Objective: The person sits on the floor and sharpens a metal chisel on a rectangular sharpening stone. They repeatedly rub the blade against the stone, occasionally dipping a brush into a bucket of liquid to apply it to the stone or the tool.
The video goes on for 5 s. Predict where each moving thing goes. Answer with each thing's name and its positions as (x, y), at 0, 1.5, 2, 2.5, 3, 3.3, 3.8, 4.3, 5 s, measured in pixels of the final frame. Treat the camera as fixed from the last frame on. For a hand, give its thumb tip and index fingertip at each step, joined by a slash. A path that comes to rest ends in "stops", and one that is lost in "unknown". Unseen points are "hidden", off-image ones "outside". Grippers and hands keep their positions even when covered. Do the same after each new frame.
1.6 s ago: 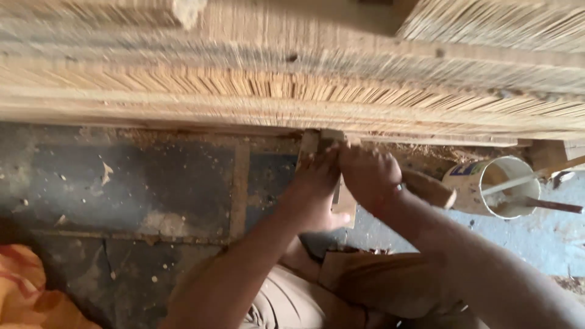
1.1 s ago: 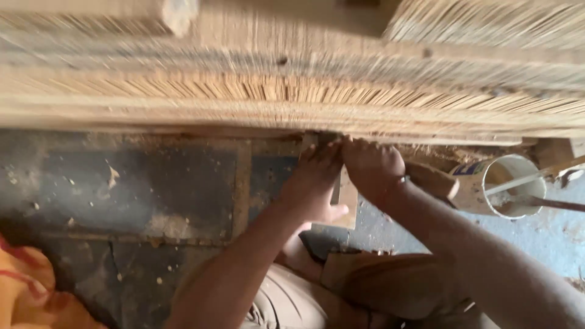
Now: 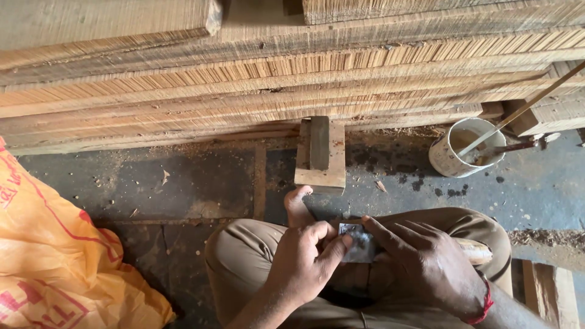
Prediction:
wide metal chisel with wooden handle: (411, 248) (379, 258) (376, 257) (375, 249) (404, 211) (457, 209) (499, 203) (479, 190) (412, 164)
left hand: (349, 239)/(337, 251) (345, 257)/(343, 265) (355, 234)/(349, 258) (354, 241)/(350, 242) (404, 171)/(392, 175) (478, 129)/(468, 140) (465, 147)/(460, 153) (412, 136)/(400, 136) (320, 129)/(321, 116)
right hand: (383, 263)/(367, 214) (376, 271)/(365, 270) (375, 263)/(384, 280) (370, 253)/(380, 271) (391, 234)/(382, 228) (425, 211)/(425, 211) (463, 203)/(461, 200) (447, 201)/(441, 198) (409, 192)/(415, 175)

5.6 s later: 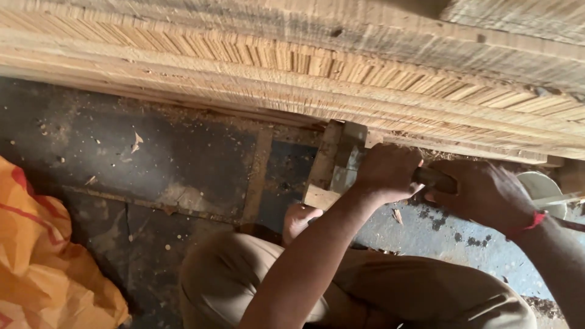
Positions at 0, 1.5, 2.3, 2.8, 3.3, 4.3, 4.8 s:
wide metal chisel with wooden handle: (411, 174) (420, 152) (392, 207) (402, 199) (418, 151) (403, 177) (408, 172)
left hand: (419, 186)/(408, 176) (431, 181)/(416, 164) (405, 205)/(401, 189) (414, 199)/(392, 193) (428, 160)/(412, 158) (406, 178)/(397, 175) (412, 186)/(404, 169)
right hand: (425, 201)/(427, 174) (435, 183)/(427, 172) (402, 209)/(399, 187) (411, 209)/(412, 188) (439, 176)/(435, 159) (411, 200)/(412, 180) (414, 195)/(409, 171)

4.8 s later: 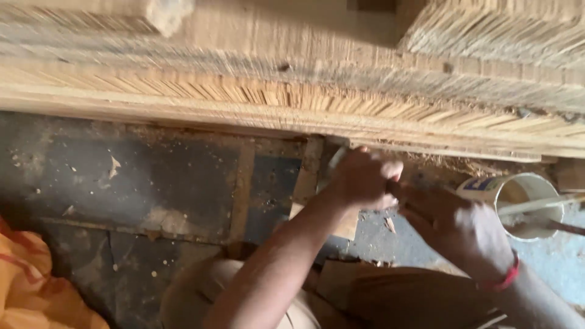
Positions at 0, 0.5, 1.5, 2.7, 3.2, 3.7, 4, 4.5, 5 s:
wide metal chisel with wooden handle: (388, 186) (396, 172) (377, 232) (379, 187) (373, 195) (394, 213) (421, 178) (382, 173) (393, 185)
left hand: (396, 197)/(387, 179) (407, 181)/(397, 174) (389, 220)/(378, 218) (386, 197)/(377, 192) (376, 198)/(372, 194) (415, 208)/(394, 200) (437, 261)/(418, 249) (423, 237)/(410, 229) (397, 191)/(389, 188)
right hand: (392, 218)/(385, 191) (425, 198)/(416, 186) (390, 239)/(381, 214) (391, 216)/(384, 191) (388, 226)/(383, 204) (422, 238)/(417, 228) (416, 217)/(415, 202) (373, 198)/(371, 191) (395, 218)/(394, 208)

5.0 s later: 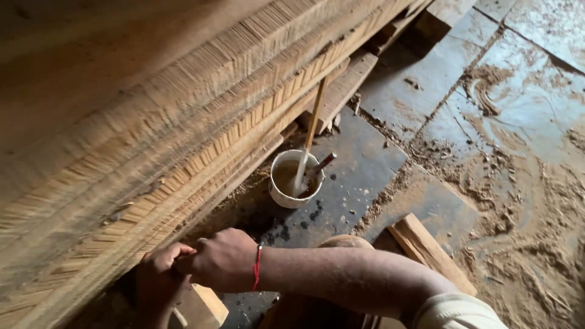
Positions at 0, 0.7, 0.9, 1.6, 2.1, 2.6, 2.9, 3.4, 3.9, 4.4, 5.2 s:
wide metal chisel with wooden handle: (183, 262) (199, 314) (171, 255) (202, 280) (206, 309) (209, 313) (181, 290) (195, 295) (194, 264) (208, 278) (178, 268)
left hand: (194, 258)/(193, 259) (215, 300)/(208, 302) (195, 266)/(189, 266) (215, 266)/(207, 273) (214, 280)/(210, 281) (214, 299)/(206, 296) (209, 279)/(200, 278) (214, 280)/(210, 281) (208, 262)/(195, 267) (212, 265)/(201, 266) (194, 278)/(166, 254)
right hand: (199, 286)/(198, 275) (205, 307)/(205, 303) (185, 273)/(181, 268) (211, 292)/(187, 287) (202, 327)/(174, 317) (220, 325)/(202, 312) (186, 327)/(161, 313) (192, 319)/(175, 309) (219, 263)/(206, 256) (217, 277)/(198, 274) (212, 272)/(194, 252)

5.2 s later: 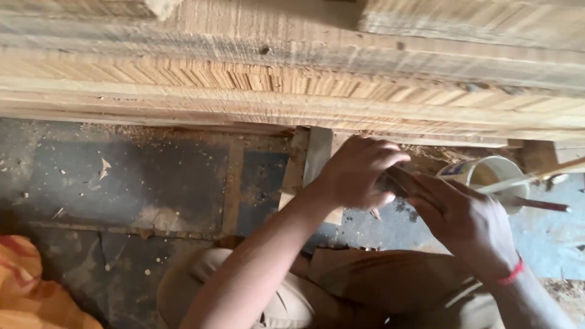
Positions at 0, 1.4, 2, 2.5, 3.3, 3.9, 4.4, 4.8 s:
wide metal chisel with wooden handle: (391, 177) outside outside outside outside outside outside outside
left hand: (390, 195)/(397, 160) outside outside outside outside outside outside outside
right hand: (415, 207)/(418, 180) outside outside outside outside outside outside outside

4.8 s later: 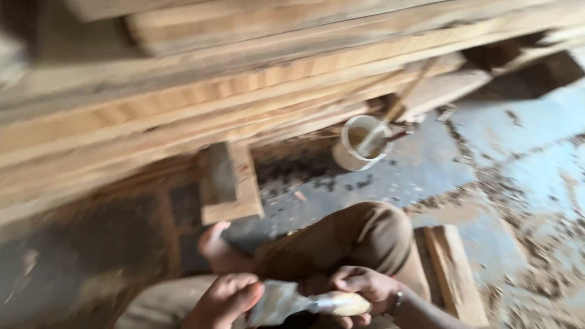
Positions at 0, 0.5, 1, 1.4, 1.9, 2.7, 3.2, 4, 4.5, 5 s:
wide metal chisel with wooden handle: (311, 303) (333, 260) (353, 223) (389, 143) (385, 136) (306, 160) (260, 171) (265, 194) (253, 173) (262, 194)

